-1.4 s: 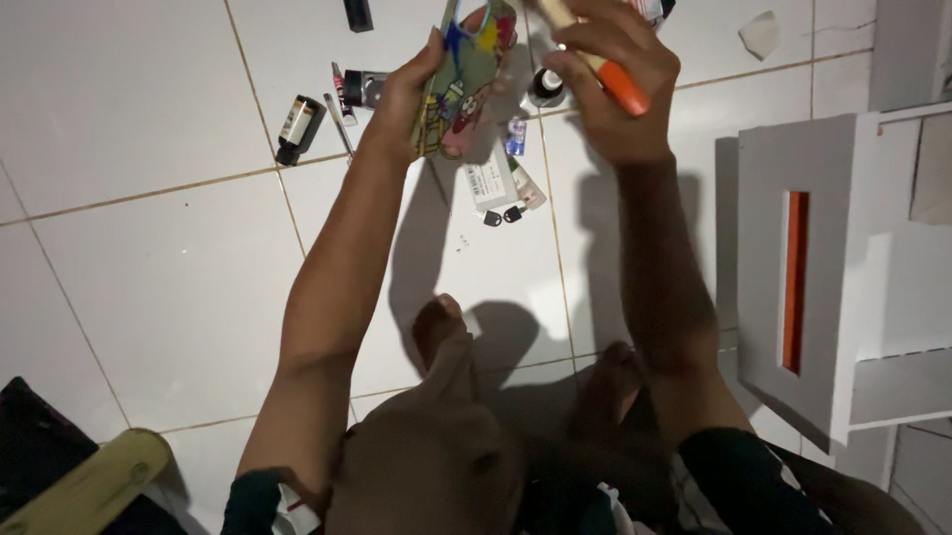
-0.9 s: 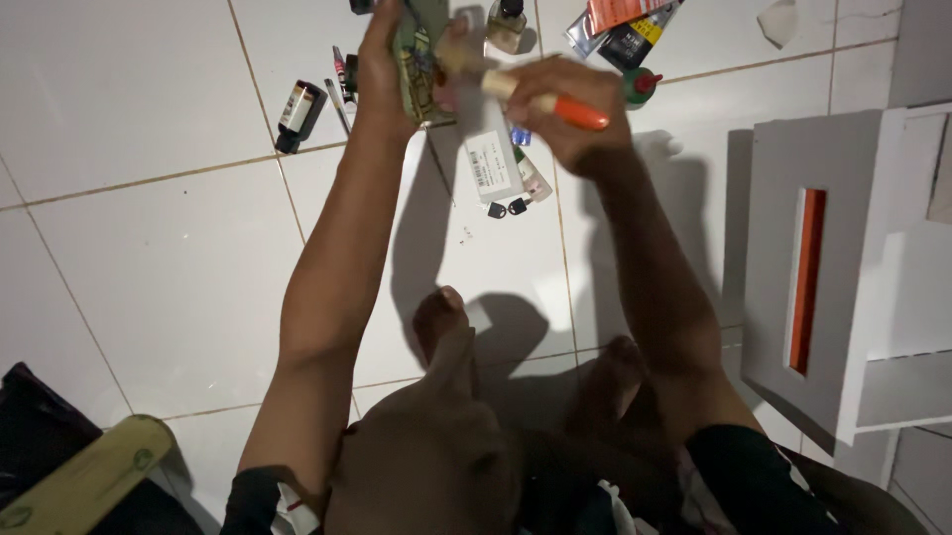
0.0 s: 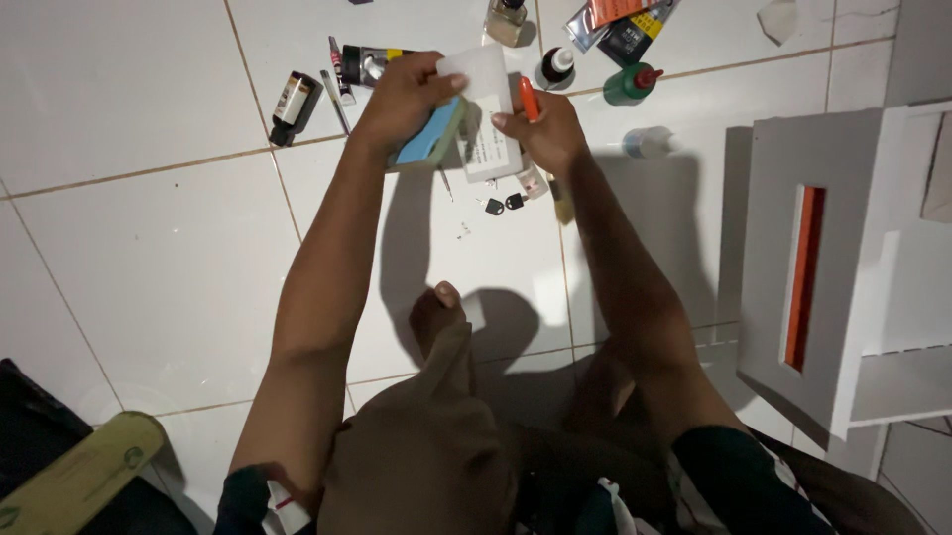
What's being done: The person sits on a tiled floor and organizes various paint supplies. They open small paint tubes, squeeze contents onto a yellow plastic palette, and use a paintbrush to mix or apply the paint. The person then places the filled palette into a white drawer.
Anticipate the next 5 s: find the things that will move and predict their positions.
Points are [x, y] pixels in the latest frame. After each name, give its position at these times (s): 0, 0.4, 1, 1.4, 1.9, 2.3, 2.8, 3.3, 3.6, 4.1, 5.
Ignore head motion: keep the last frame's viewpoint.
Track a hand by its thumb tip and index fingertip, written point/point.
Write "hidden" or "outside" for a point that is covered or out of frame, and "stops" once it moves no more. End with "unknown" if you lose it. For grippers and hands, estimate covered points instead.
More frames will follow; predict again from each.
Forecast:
orange-handled paintbrush: [546, 152] [533, 164] [533, 137] [535, 135] [553, 122] [553, 123] [554, 119] [549, 113] [568, 99] [560, 131] [564, 136]
blue phone case with colorful patterned back: [427, 134] [409, 76] [483, 82] [481, 85] [509, 70] [504, 65] [516, 47] [497, 57] [488, 63] [446, 58] [483, 65]
translucent plastic box with barcode label: [482, 113] [477, 113] [486, 83] [482, 84] [511, 70] [508, 65] [534, 47] [513, 57] [520, 68] [496, 64] [491, 61]
left hand: [457, 72]/[449, 75] [382, 28]/[395, 55] [467, 58]/outside [467, 61]/outside [494, 84]/[486, 30] [484, 36]/outside [511, 48]/[511, 19] [520, 53]/outside [513, 45]/outside outside outside
right hand: [499, 120]/[506, 117] [502, 125]/[507, 121] [502, 100]/[522, 72] [497, 94]/[524, 76] [530, 68]/[537, 63] [529, 75]/[546, 51] [535, 59]/[559, 33] [505, 73]/[533, 30] [532, 56]/[570, 15] [526, 110]/[533, 103] [500, 142]/[507, 86]

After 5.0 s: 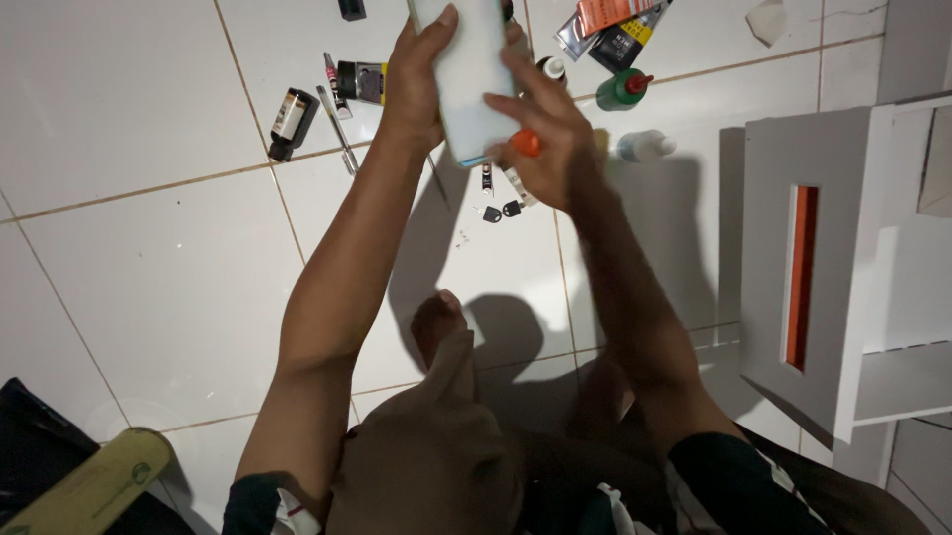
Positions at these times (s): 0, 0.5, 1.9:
orange-handled paintbrush: [550, 144] [582, 129] [947, 195]
blue phone case with colorful patterned back: [466, 82] [532, 54] [902, 61]
translucent plastic box with barcode label: [470, 77] [532, 50] [906, 57]
left hand: [450, 10]/outside [506, 65]/[500, 29] [822, 59]/[870, 11]
right hand: [489, 154]/[490, 100] [551, 76]/[562, 52] [945, 112]/outside

